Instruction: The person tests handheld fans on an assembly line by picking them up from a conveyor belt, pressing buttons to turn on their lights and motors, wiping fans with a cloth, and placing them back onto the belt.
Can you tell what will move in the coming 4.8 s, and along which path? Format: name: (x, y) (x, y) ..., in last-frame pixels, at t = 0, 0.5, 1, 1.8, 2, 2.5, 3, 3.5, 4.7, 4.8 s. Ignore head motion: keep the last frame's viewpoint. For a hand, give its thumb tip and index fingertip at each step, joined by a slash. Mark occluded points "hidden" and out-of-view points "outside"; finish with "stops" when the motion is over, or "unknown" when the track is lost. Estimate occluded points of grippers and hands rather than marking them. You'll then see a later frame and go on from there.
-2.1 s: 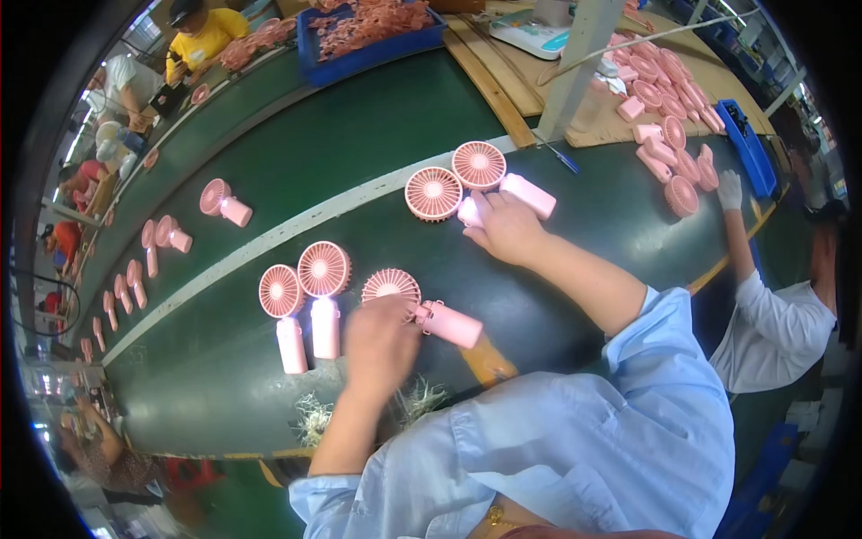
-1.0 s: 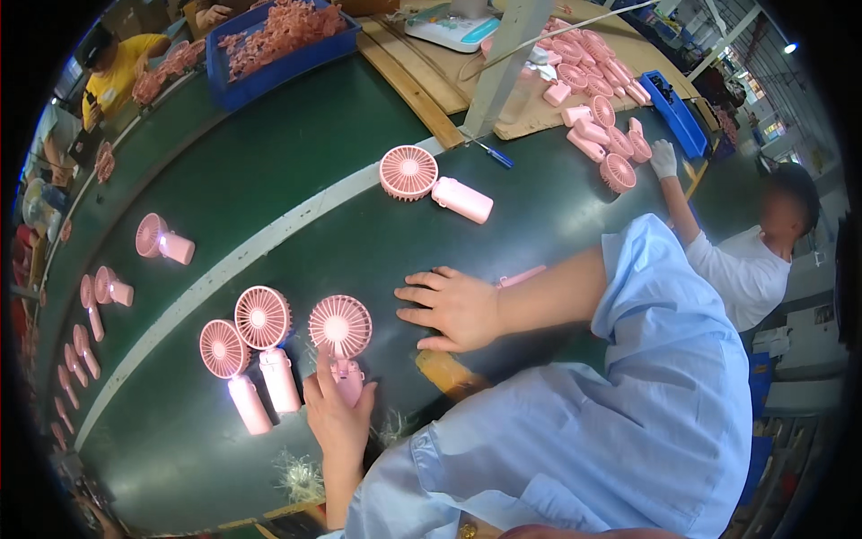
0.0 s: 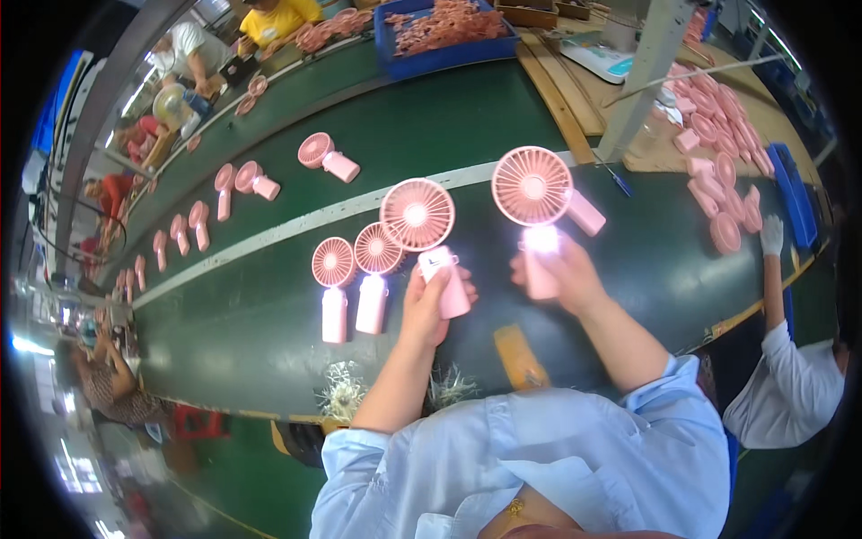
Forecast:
pink handheld fan: (427, 243) (433, 247) (428, 248) (433, 246) (423, 245) (433, 246) (472, 265) (481, 256) hidden hidden
pink handheld fan: (535, 216) (498, 224) (493, 229) (500, 225) (505, 217) (510, 218) (510, 262) (518, 253) (709, 116) hidden
left hand: (441, 271)/(443, 260) (441, 270)/(445, 259) (437, 272)/(440, 260) (441, 268)/(443, 259) (433, 267)/(437, 259) (437, 267)/(447, 260) (446, 266)/(495, 277) (462, 259)/(505, 277) (416, 269)/(421, 273) (397, 253)/(403, 258)
right hand: (537, 251)/(527, 241) (508, 248)/(494, 246) (500, 255)/(492, 248) (507, 249)/(498, 244) (507, 244)/(498, 239) (541, 226)/(498, 236) (521, 274)/(488, 280) (532, 262)/(499, 262) (713, 145)/(703, 144) (709, 132)/(703, 127)

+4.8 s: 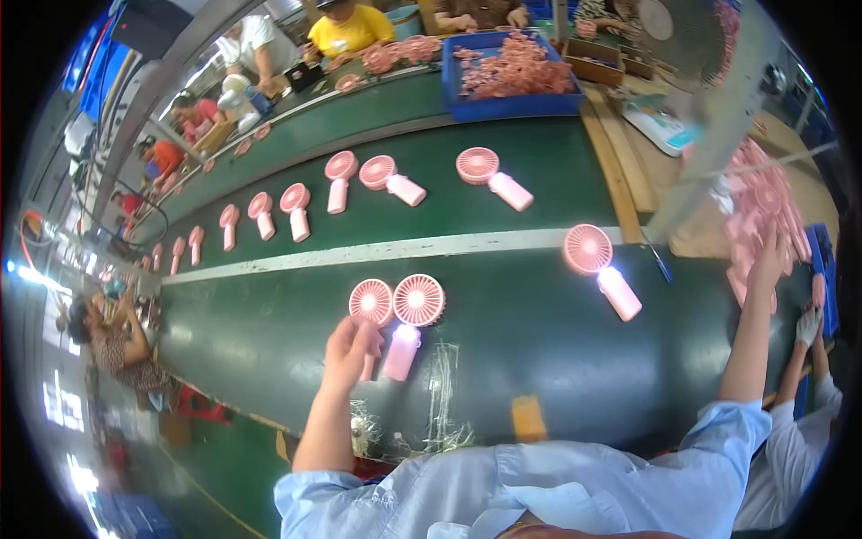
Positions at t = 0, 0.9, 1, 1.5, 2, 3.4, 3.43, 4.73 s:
pink handheld fan: (492, 177) (478, 185) (485, 214) (533, 301) (496, 352) stops
pink handheld fan: (391, 179) (366, 197) (373, 203) (403, 252) (470, 285) (432, 317) (427, 316) (393, 464)
left hand: (365, 323)/(372, 328) (379, 215)/(364, 217) (371, 222)/(367, 224) (404, 289)/(403, 258) (451, 307)/(462, 276) (414, 339)/(406, 289) (413, 340)/(406, 291) (401, 434)/(412, 412)
right hand: (762, 220)/(756, 213) (503, 225)/(512, 214) (512, 257)/(520, 244) (544, 323)/(550, 281) (509, 285)/(490, 225) (483, 348)/(505, 252) (480, 349)/(504, 254) (436, 468)/(427, 417)

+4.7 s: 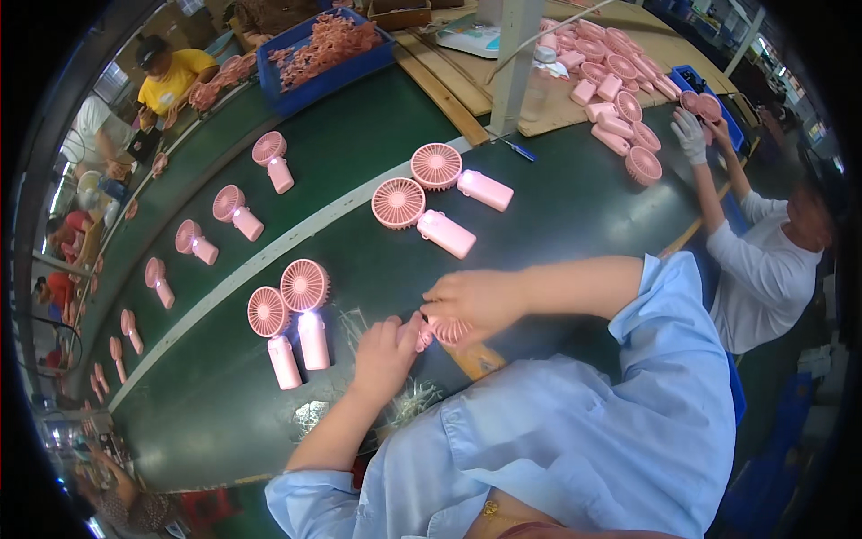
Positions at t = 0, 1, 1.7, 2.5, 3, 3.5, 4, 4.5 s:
pink handheld fan: (419, 216) (419, 216) (405, 225) (409, 263) (403, 265) (396, 268) (404, 257) (428, 259)
pink handheld fan: (439, 329) (296, 329) (292, 317) (298, 316) (309, 309) (314, 309) (313, 307) (316, 315)
left hand: (414, 350)/(415, 317) (314, 358)/(334, 344) (342, 329)/(343, 315) (343, 333)/(347, 317) (344, 329)/(346, 314) (340, 333)/(344, 317) (340, 331)/(344, 315) (326, 326)/(364, 338)
right hand: (463, 348)/(430, 310) (437, 252)/(426, 260) (411, 265)/(417, 223) (398, 294)/(390, 289) (398, 294)/(390, 287) (396, 295)/(388, 290) (401, 280)/(392, 278) (413, 293)/(388, 281)

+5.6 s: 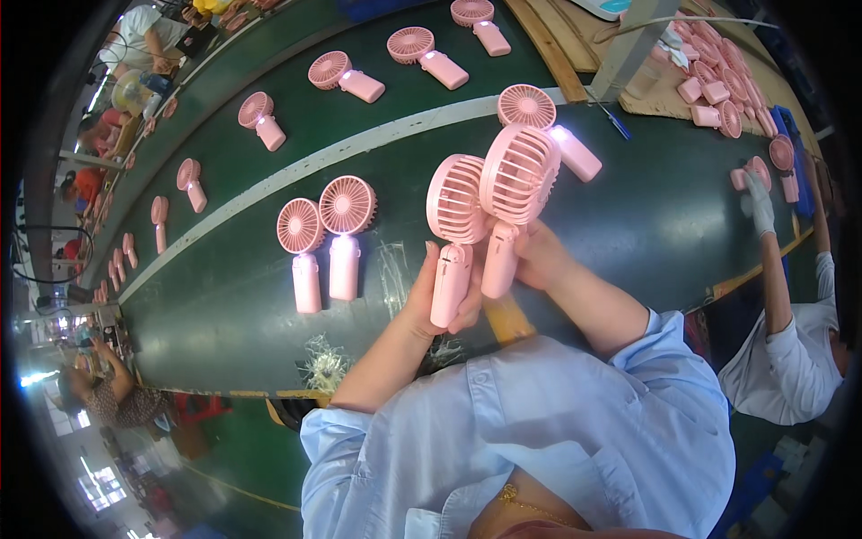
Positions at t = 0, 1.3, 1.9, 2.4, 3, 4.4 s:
pink handheld fan: (513, 206) (560, 166) (571, 138) (641, 137) hidden hidden
pink handheld fan: (455, 234) (156, 319) stops
pink handheld fan: (343, 75) (343, 75) (343, 75) (343, 75) (343, 75) (625, 125)
pink handheld fan: (260, 119) (260, 119) (260, 119) (260, 119) (386, 49) (532, 159)
pink handheld fan: (190, 183) (190, 183) (190, 183) (190, 183) (190, 183) (489, 169)
left hand: (422, 242)/(475, 273) (204, 334)/(210, 343) (420, 215)/(411, 181) (404, 220)/(382, 185) (414, 78)/(371, 73) (484, 233)/(463, 214)
right hand: (523, 235)/(485, 207) (560, 182)/(552, 176) (578, 189)/(590, 151) (639, 180)/(662, 153) (548, 65)/(551, 63) (600, 190)/(593, 162)

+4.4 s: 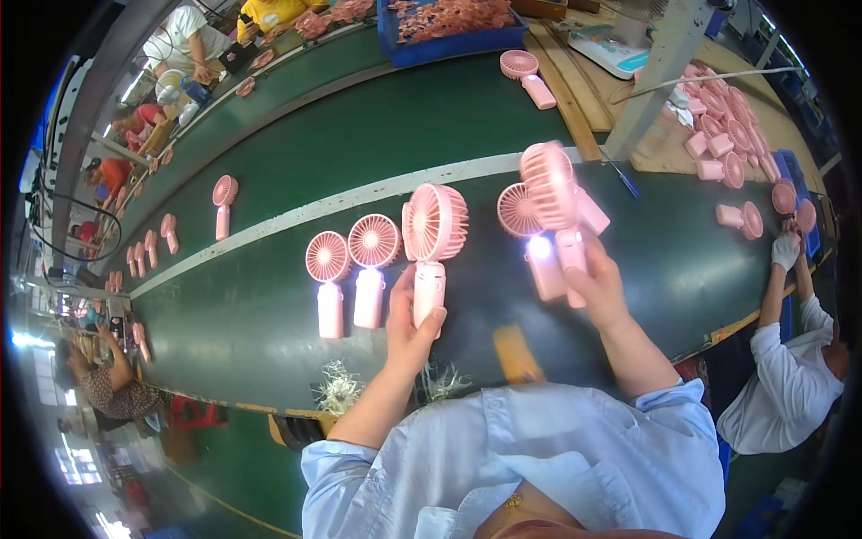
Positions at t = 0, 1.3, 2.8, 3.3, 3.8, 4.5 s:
pink handheld fan: (558, 216) (511, 237) (516, 232) (536, 241) (543, 262) (543, 261)
pink handheld fan: (432, 253) (433, 258) (435, 257) (451, 256) (481, 264) (501, 261)
left hand: (441, 309)/(426, 287) (442, 287)/(446, 262) (442, 284)/(447, 267) (455, 286)/(467, 269) (473, 299)/(491, 283) (500, 305)/(505, 277)
right hand: (564, 271)/(564, 239) (518, 268)/(506, 261) (542, 245)/(506, 254) (563, 253)/(516, 255) (563, 272)/(515, 278) (550, 284)/(517, 267)

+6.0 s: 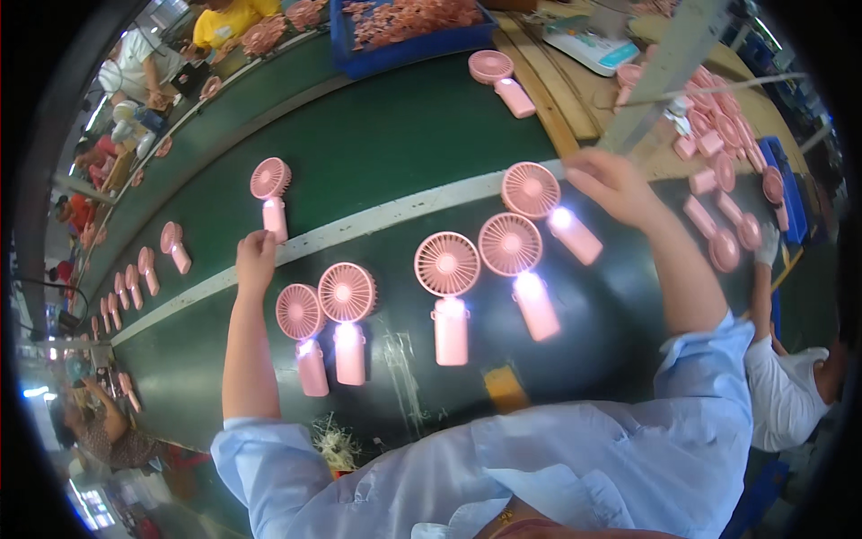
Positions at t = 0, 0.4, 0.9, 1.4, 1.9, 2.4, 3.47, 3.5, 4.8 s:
pink handheld fan: (500, 81) (482, 77) (508, 144) (511, 274) (510, 287) (507, 295) (512, 301) (512, 301) (515, 344)
pink handheld fan: (272, 195) (286, 173) (312, 272) (414, 349) (422, 344) (420, 364) (411, 374) (411, 373) (454, 363)
left hand: (272, 234)/(265, 235) (298, 205)/(275, 213) (329, 288)/(346, 269) (436, 341)/(436, 313) (442, 351)/(438, 317) (433, 356)/(436, 322) (426, 356)/(430, 337) (425, 356)/(429, 337) (418, 328)/(477, 350)
right hand: (574, 173)/(570, 165) (498, 106)/(508, 91) (516, 190)/(503, 171) (517, 309)/(501, 294) (514, 316)/(500, 300) (510, 326)/(498, 309) (511, 331)/(499, 311) (512, 332)/(498, 311) (533, 351)/(489, 336)

